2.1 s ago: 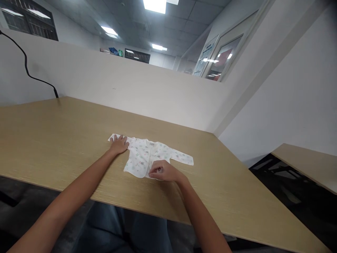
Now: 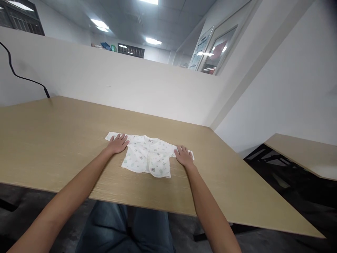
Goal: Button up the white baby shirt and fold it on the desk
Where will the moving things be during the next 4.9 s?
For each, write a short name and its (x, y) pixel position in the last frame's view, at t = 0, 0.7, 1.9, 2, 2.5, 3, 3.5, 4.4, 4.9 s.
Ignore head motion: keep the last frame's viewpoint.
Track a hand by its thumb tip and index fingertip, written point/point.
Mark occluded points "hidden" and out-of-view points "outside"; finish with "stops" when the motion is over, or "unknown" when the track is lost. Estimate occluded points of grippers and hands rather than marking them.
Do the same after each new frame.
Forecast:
left hand: (128, 141)/(127, 137) (148, 156)/(148, 147) (149, 155)/(147, 146) (149, 155)/(147, 146) (149, 155)/(148, 147) (149, 155)/(147, 147) (148, 156)/(147, 147) (143, 147)/(140, 141) (133, 141)/(130, 137)
right hand: (175, 150)/(177, 146) (153, 154)/(155, 146) (151, 155)/(155, 147) (152, 154)/(155, 146) (157, 152)/(154, 153) (156, 152)/(155, 155) (158, 151)/(157, 154) (158, 150)/(161, 144) unknown

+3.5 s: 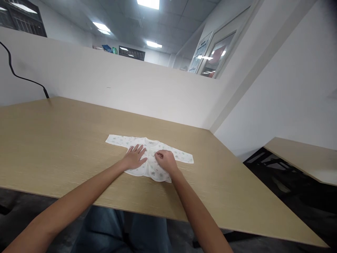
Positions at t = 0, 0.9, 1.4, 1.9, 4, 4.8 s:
left hand: (147, 159)/(146, 149) (142, 149)/(139, 143) (131, 143)/(129, 139) (126, 140)/(124, 136) (126, 142)/(125, 138) (149, 148)/(150, 149)
right hand: (157, 154)/(156, 157) (157, 153)/(160, 146) unknown

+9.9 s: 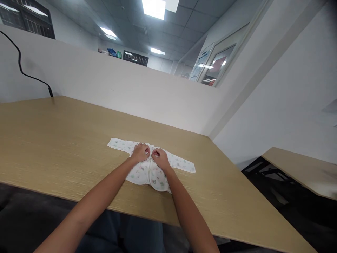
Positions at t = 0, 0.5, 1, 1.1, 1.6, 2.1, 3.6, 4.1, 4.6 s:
left hand: (148, 153)/(149, 153) (149, 153)/(151, 153) (148, 157)/(151, 154) (148, 157)/(150, 155) (148, 160)/(150, 161) stops
right hand: (154, 155)/(153, 155) (153, 156)/(152, 153) (154, 159)/(152, 152) (155, 160)/(153, 153) (153, 162)/(152, 163) stops

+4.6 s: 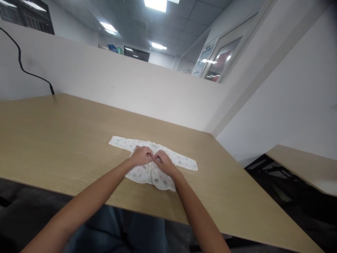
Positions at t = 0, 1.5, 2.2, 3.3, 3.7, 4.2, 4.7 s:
left hand: (152, 158)/(151, 159) (148, 159)/(152, 160) (148, 159)/(150, 163) (153, 161)/(150, 162) (151, 161)/(152, 162) (151, 160)/(150, 161) (148, 167)/(147, 167)
right hand: (155, 159)/(154, 160) (155, 160)/(153, 160) (156, 160)/(152, 160) (154, 158)/(152, 160) (157, 160)/(152, 160) (156, 161)/(155, 162) (153, 172)/(156, 172)

